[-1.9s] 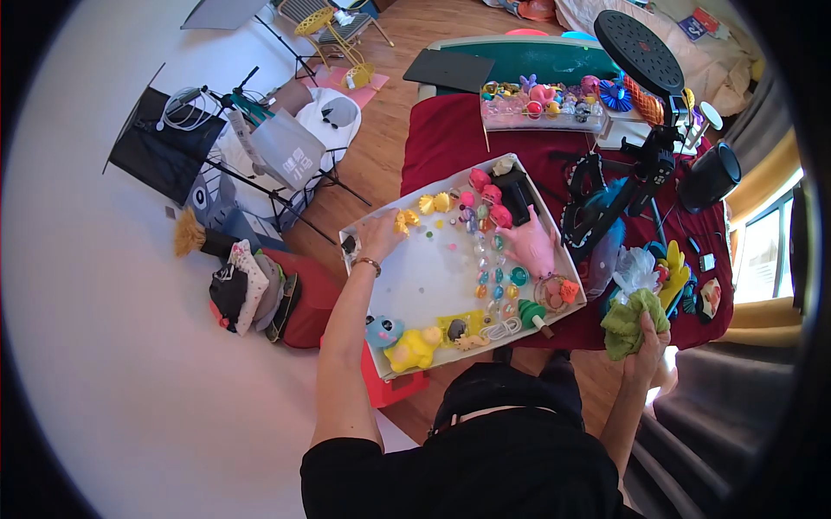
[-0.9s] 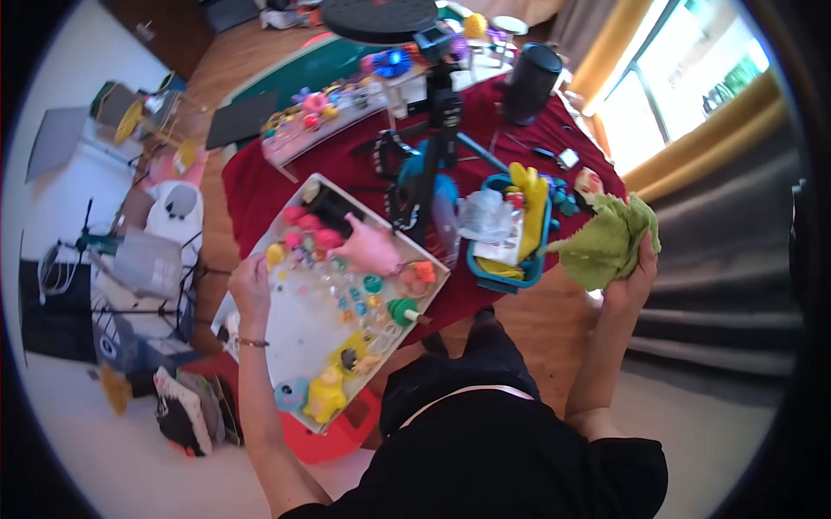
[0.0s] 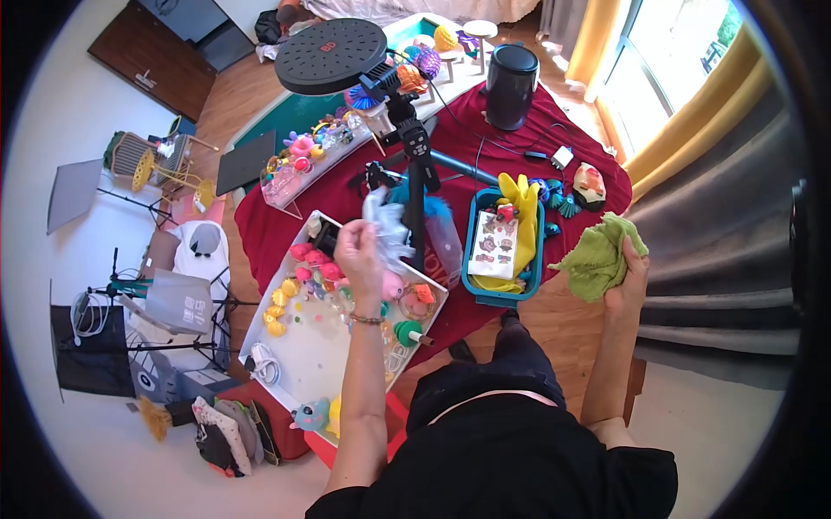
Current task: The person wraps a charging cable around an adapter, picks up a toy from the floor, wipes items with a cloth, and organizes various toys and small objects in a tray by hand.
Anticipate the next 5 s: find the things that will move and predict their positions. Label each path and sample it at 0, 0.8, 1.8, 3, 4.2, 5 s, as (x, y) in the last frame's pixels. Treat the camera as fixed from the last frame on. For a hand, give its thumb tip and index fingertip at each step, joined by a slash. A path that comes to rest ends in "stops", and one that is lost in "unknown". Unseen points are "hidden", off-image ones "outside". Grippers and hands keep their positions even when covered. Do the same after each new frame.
green cloth: (597, 257) (579, 262) (562, 256) (498, 274) (535, 267) (580, 265)
crumpled pale blue plastic: (387, 227) (452, 247) (438, 261) (404, 252) hidden hidden
frosted plastic pouch: (445, 243) (445, 243) (450, 242) (444, 276) hidden hidden
left hand: (368, 222)/(370, 222) (470, 247)/(468, 241) (436, 265)/(440, 258) (410, 262)/(416, 247) (255, 286)/(246, 279) (481, 274)/(484, 259)
right hand: (626, 237)/(619, 223) (603, 239)/(594, 226) (567, 243)/(566, 222) (490, 277)/(486, 265) (536, 261)/(539, 243) (577, 255)/(578, 248)

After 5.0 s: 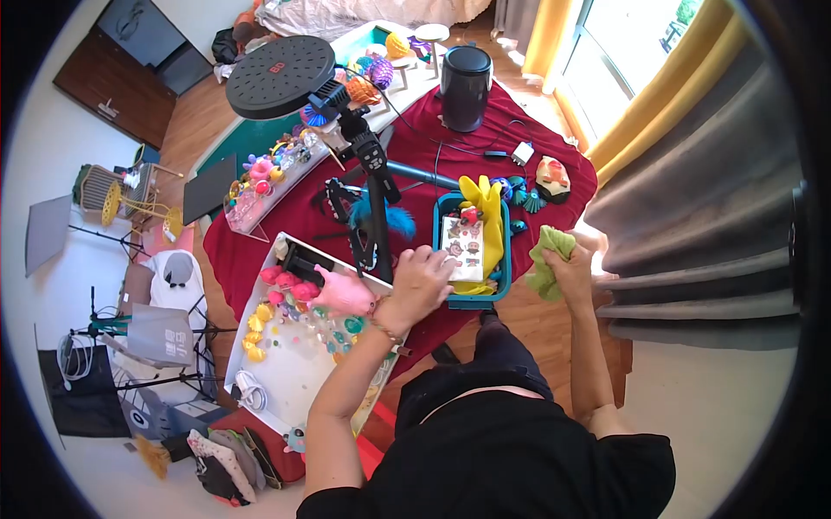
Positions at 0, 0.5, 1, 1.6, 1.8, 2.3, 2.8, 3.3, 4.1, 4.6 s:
green cloth: (549, 259) (535, 265) (484, 228) (575, 240) (569, 233) (566, 226) (556, 229) (555, 239) (555, 214) (518, 195)
white sticker packet: (464, 248) (458, 238) (463, 275) (414, 269) (412, 271) (408, 277) stops
yellow rubber gloves: (487, 227) (487, 227) (487, 227) (487, 227) (487, 227) (490, 220) (465, 229) (395, 229) (411, 229) (411, 229)
left hand: (450, 280)/(451, 265) (434, 252)/(435, 241) (468, 298)/(470, 267) (404, 286)/(409, 258) (439, 279)/(441, 247) (473, 239)/(470, 234) (437, 220)/(439, 212) (379, 245)/(386, 227) (478, 260)/(476, 250) (462, 224)/(463, 221)
right hand: (545, 250)/(546, 243) (537, 248)/(533, 241) (484, 240)/(480, 226) (589, 224)/(588, 215) (579, 221)/(577, 211) (577, 213)/(574, 205) (565, 216)/(560, 208) (563, 223)/(559, 216) (561, 205)/(560, 195) (496, 255)/(503, 246)

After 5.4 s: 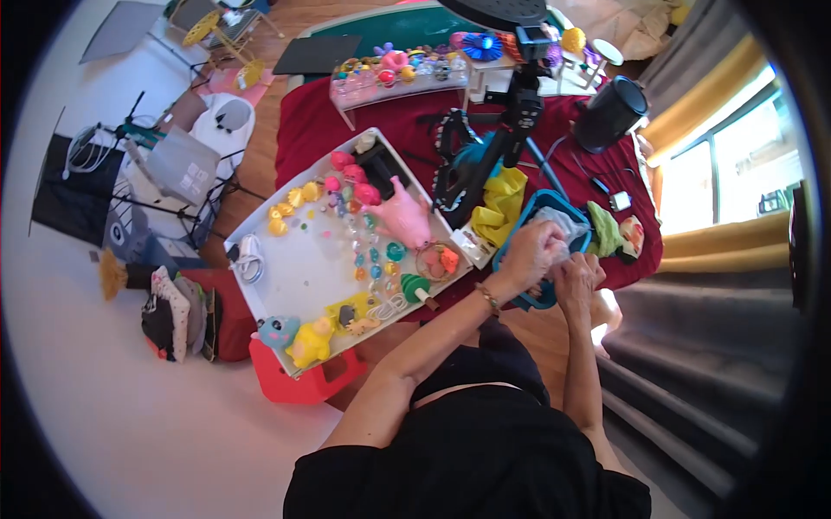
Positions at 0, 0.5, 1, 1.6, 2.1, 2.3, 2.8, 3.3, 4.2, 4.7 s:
clear bag with cork coasters: (556, 234) (568, 236) (543, 228) (302, 239) (311, 266) (311, 260) (304, 272) (277, 264) (280, 266) (284, 269)
orange rubber toy: (448, 259) (448, 259) hidden hidden hidden hidden hidden (372, 264) (332, 282) (332, 282)
clear shiny ring: (436, 262) hidden hidden hidden hidden hidden hidden hidden (427, 264) (391, 258)
left hand: (558, 244)/(560, 238) (527, 218)/(537, 213) (490, 225)/(518, 219) (275, 243)/(290, 222) (282, 262)/(293, 239) (281, 266)/(288, 242) (281, 277)/(285, 251) (259, 273)/(260, 245) (259, 275)/(261, 249) (264, 279)/(263, 251)
right hand: (556, 268)/(560, 269) (602, 240)/(600, 247) (580, 221)/(577, 222) (439, 270)/(428, 266) (437, 267)/(431, 260) (435, 266)/(430, 258) (437, 268)/(432, 265) (385, 257)/(374, 248) (439, 254)/(443, 248) (420, 240)/(425, 230)

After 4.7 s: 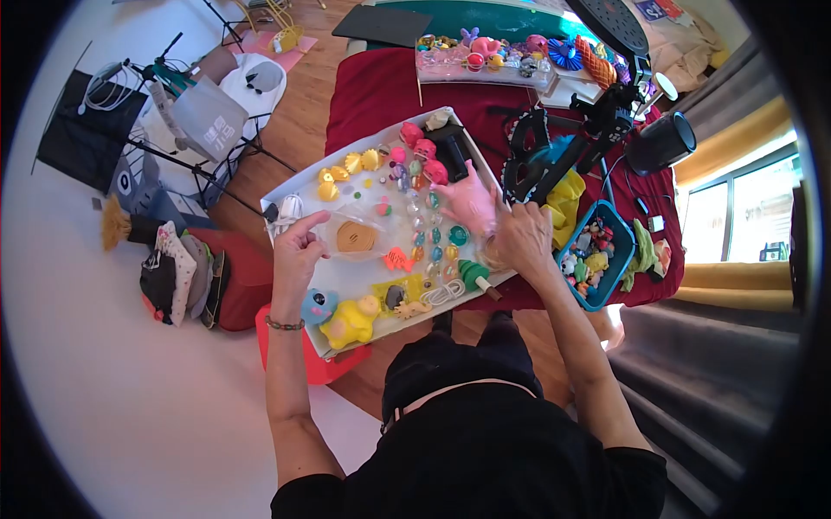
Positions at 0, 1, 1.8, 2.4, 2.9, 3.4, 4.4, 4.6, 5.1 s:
clear shiny ring: (463, 242) (389, 216) stops
round cork coaster: hidden hidden hidden hidden (491, 250) (425, 233) (365, 244) stops
left hand: (323, 245)/(327, 213) (327, 250)/(336, 219) (334, 252)/(342, 221) (330, 259)/(337, 228) (334, 261)/(341, 229) (347, 273)/(350, 232) (340, 265)/(334, 226) stops
right hand: (499, 228)/(505, 218) (487, 254)/(485, 252) (495, 265)/(491, 254) (490, 263)/(489, 256) (506, 254)/(507, 250) (436, 237)/(438, 229) (467, 253)/(468, 253) (466, 271)/(461, 269) (465, 280)/(468, 276)

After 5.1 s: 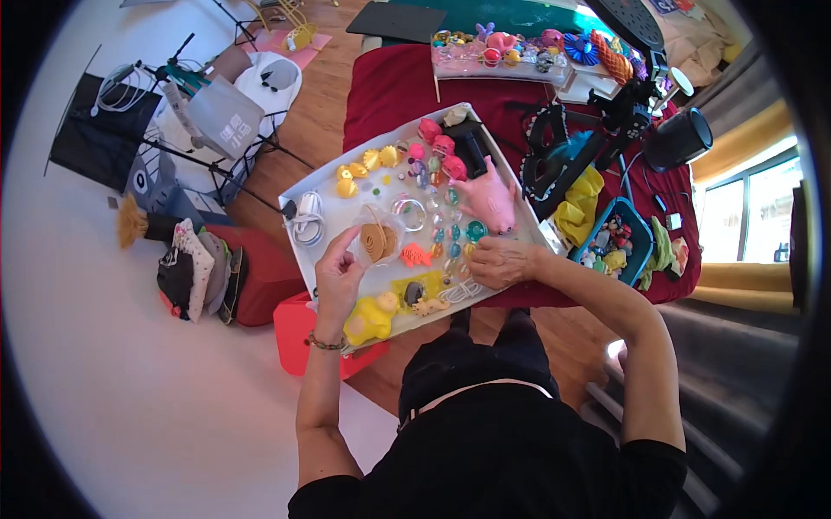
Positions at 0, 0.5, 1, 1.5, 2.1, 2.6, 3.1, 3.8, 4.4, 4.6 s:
clear bag with cork coasters: (378, 240) (375, 242) (370, 241) (374, 243) (373, 239) (372, 237) (372, 243) (364, 245) stops
right hand: (483, 277)/(487, 273) (443, 220)/(446, 217) (380, 225)/(387, 223) (408, 225)/(412, 224) (380, 249)/(387, 245) (398, 232)/(398, 229) (392, 230)/(394, 226) (388, 259)/(389, 257) (378, 267)/(377, 264) (390, 269)/(390, 267)

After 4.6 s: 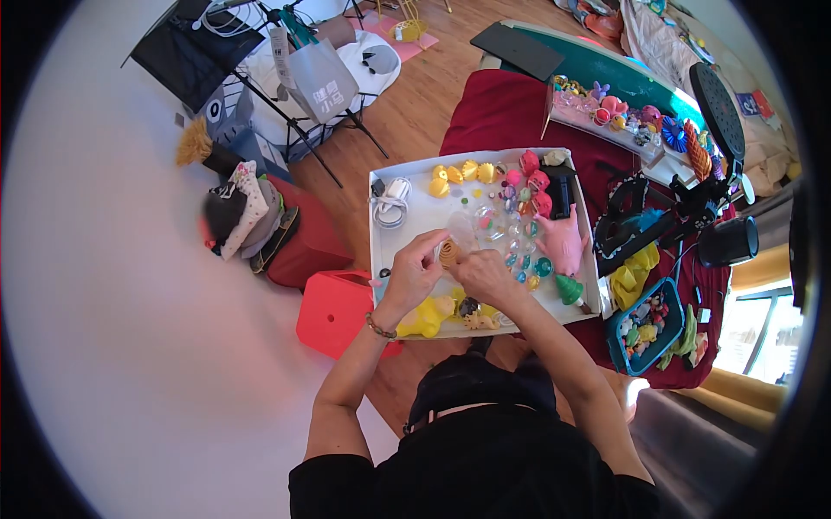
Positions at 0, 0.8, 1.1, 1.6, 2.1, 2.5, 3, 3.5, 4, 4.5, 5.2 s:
clear bag with cork coasters: (451, 249) (454, 248) (452, 257) (452, 259) (449, 264) (452, 257) (454, 242) (443, 251) (463, 274) stops
left hand: (437, 264)/(447, 231) (428, 262)/(445, 231) (429, 265)/(443, 234) (432, 267)/(443, 235) (438, 273)/(450, 239) (424, 259)/(446, 247) (418, 272)/(431, 252) (422, 260)/(415, 263) (435, 258)/(444, 268) (451, 249)/(452, 242) (456, 254)/(458, 250)
right hand: (464, 275)/(464, 273) (487, 245)/(488, 234) (480, 246)/(481, 233) (485, 262)/(484, 245) (455, 266)/(454, 254) (480, 249)/(484, 227) (473, 228)/(468, 226) (466, 217)/(462, 214) (467, 236)/(465, 233) (462, 242)/(458, 239) (462, 247)/(460, 246)

